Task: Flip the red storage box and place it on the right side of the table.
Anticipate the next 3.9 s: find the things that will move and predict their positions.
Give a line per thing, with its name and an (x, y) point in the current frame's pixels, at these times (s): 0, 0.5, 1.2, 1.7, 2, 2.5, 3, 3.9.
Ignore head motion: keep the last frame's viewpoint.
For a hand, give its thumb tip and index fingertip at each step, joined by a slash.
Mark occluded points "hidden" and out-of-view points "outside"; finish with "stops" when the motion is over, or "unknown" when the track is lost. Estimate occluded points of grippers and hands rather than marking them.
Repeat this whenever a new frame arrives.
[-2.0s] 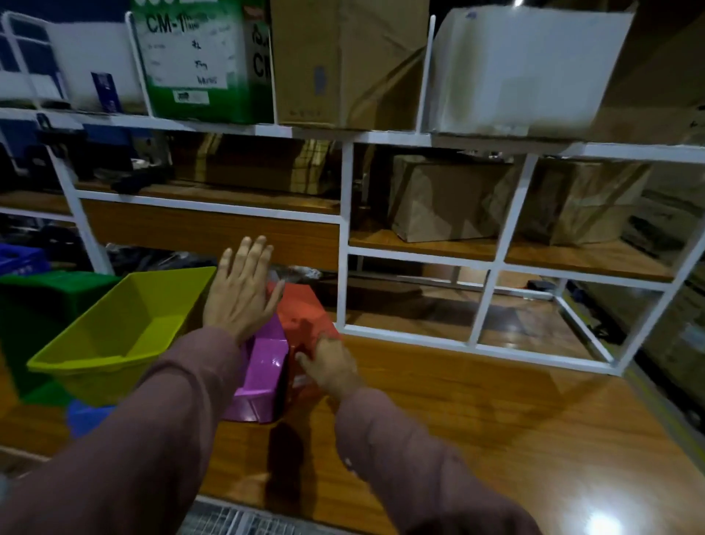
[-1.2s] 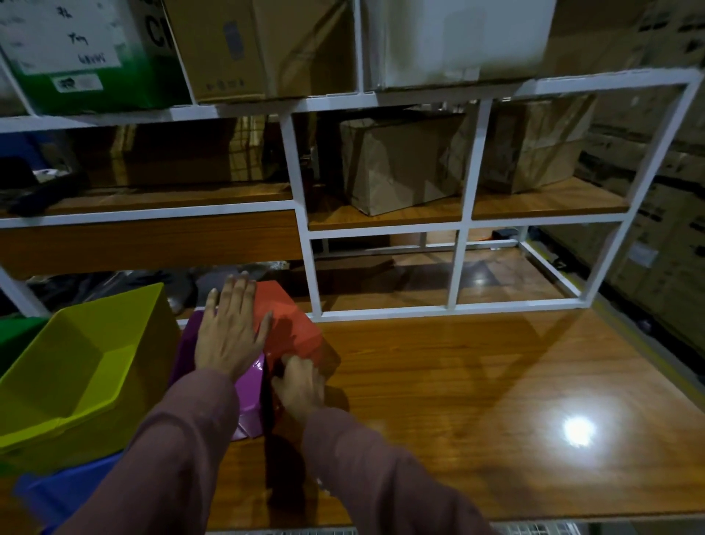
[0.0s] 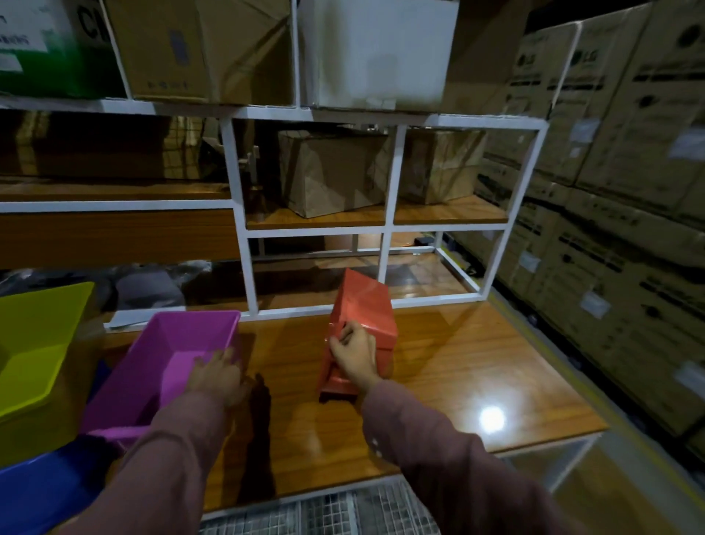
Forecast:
red storage box: (359, 329) (408, 365) (501, 401) (509, 386) (502, 368) (513, 371) (533, 387) (524, 383)
left hand: (253, 380)/(242, 361) (342, 358)/(325, 335) (462, 390)/(450, 390) (477, 374)/(464, 348) (468, 353)/(454, 332) (481, 357)/(464, 338) (507, 378)/(489, 357) (490, 412)/(443, 392)
right hand: (334, 340)/(341, 343) (478, 349)/(486, 358) (595, 398)/(578, 380) (591, 369)/(577, 347) (579, 349)/(567, 331) (590, 349)/(576, 332) (614, 363)/(598, 348) (579, 342)/(570, 324)

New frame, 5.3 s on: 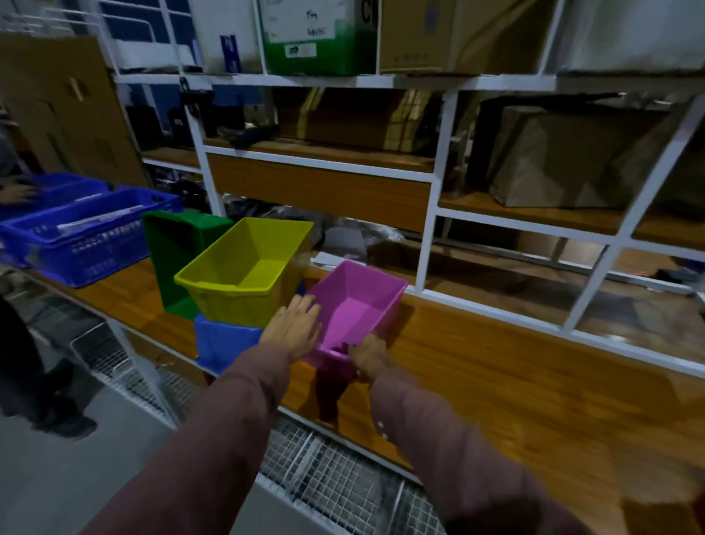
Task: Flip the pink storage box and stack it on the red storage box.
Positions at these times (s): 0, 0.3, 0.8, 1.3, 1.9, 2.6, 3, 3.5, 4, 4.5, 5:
pink storage box: (352, 312) (374, 318) (444, 351) (508, 358) outside outside outside outside outside outside outside
left hand: (319, 326)/(317, 312) (336, 301)/(339, 284) (395, 304)/(393, 299) (442, 307)/(441, 303) outside outside outside outside outside outside outside/(638, 491)
right hand: (349, 346)/(360, 349) (420, 334)/(415, 335) (489, 378)/(494, 408) (640, 399)/(651, 418) outside outside outside outside outside outside outside

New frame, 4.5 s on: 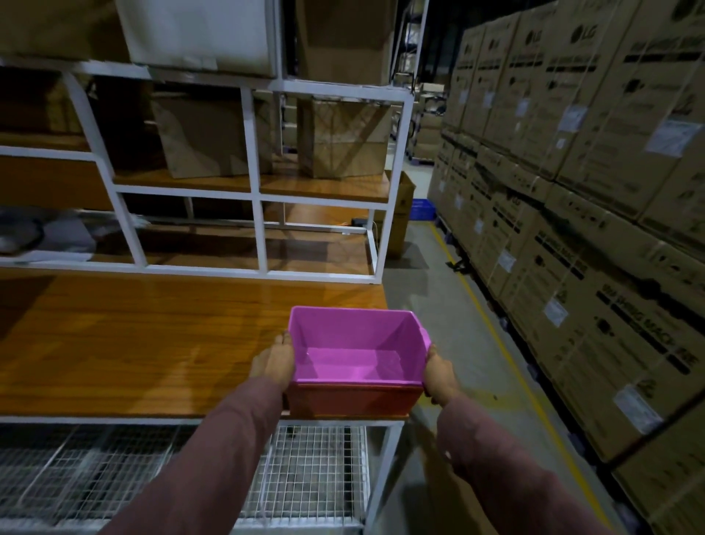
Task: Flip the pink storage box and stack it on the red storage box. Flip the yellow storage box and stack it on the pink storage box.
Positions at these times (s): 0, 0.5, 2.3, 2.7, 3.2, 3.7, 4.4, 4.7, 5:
pink storage box: (357, 349) (352, 364) stops
yellow storage box: outside outside outside outside outside outside (183, 269) (277, 270) (344, 292)
left hand: (286, 343)/(285, 333) (182, 364)/(174, 349) outside unknown
right hand: (433, 347)/(420, 368) (341, 327)/(361, 315) outside outside outside outside (261, 267)/(285, 276) (373, 269)/(393, 278) (439, 289)/(454, 299)

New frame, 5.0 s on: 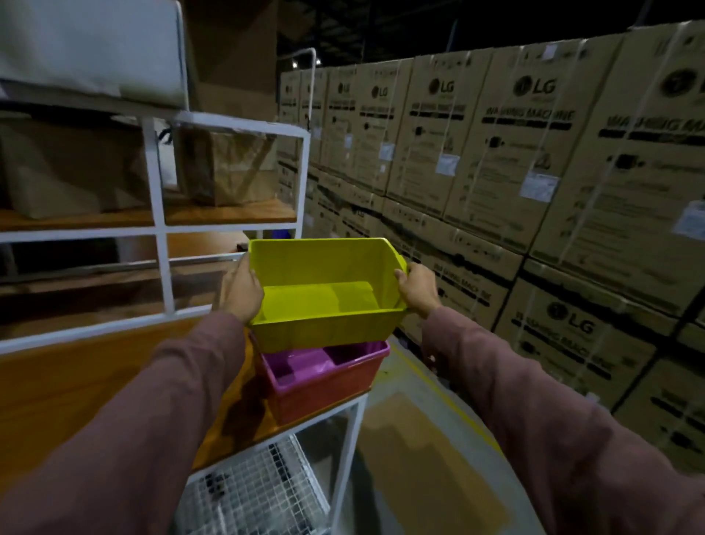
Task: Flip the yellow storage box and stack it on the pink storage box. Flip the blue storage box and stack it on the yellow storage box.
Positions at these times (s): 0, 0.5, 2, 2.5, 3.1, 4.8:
yellow storage box: (325, 292) (327, 321) (320, 344) (323, 345) (320, 351) (320, 351)
left hand: (251, 273)/(247, 254) (264, 316)/(261, 300) (268, 348)/(255, 340) (268, 348)/(255, 342) (166, 385)/(142, 389) outside
right hand: (397, 270)/(404, 276) (379, 296)/(387, 301) (366, 321)/(366, 314) (367, 321)/(368, 314) (303, 306)/(316, 293) outside

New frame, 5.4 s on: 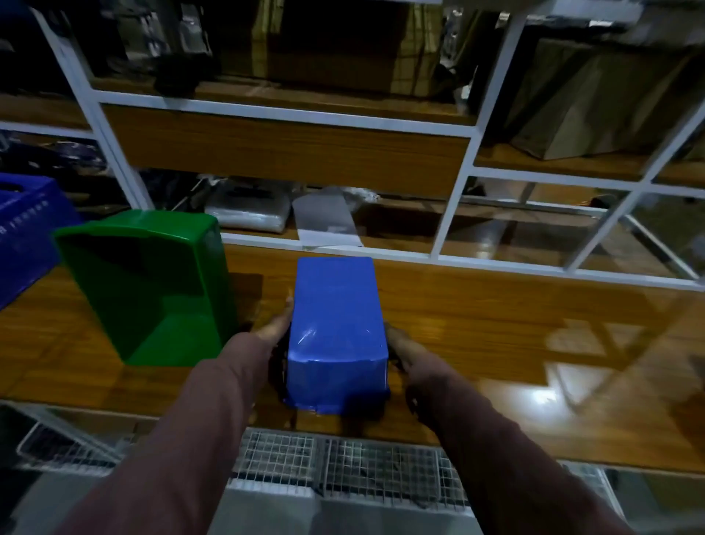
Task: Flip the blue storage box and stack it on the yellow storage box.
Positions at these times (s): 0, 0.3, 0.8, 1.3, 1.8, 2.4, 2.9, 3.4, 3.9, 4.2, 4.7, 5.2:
blue storage box: (337, 331) (355, 289) (418, 220) (572, 272) outside outside outside outside outside outside outside outside
left hand: (308, 298)/(304, 335) (315, 293)/(310, 290) (314, 188)/(342, 217) (452, 252)/(453, 243) outside outside outside outside outside outside outside outside/(682, 399)
right hand: (379, 325)/(371, 340) (399, 291)/(404, 298) (443, 261)/(442, 251) (585, 315)/(598, 292) outside outside outside outside outside outside outside outside

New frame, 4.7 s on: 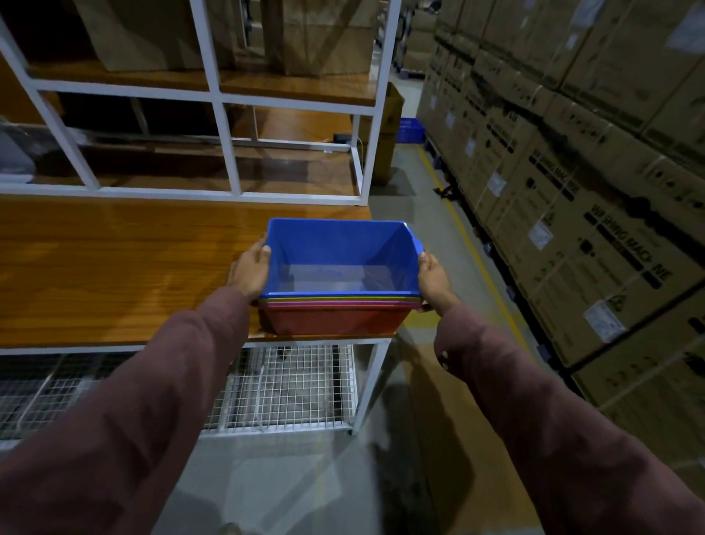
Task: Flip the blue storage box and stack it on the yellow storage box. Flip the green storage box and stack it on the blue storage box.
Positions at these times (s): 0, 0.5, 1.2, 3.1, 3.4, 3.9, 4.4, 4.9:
green storage box: outside outside outside outside outside (5, 248) (209, 210) (349, 222)
left hand: (268, 243)/(264, 234) (100, 277)/(95, 266) outside outside outside outside (48, 147)/(76, 156) (235, 158)/(243, 174)
right hand: (421, 252)/(417, 255) (252, 219)/(289, 209) outside outside outside (9, 214)/(30, 235) (244, 192)/(269, 218) (424, 197)/(434, 222)

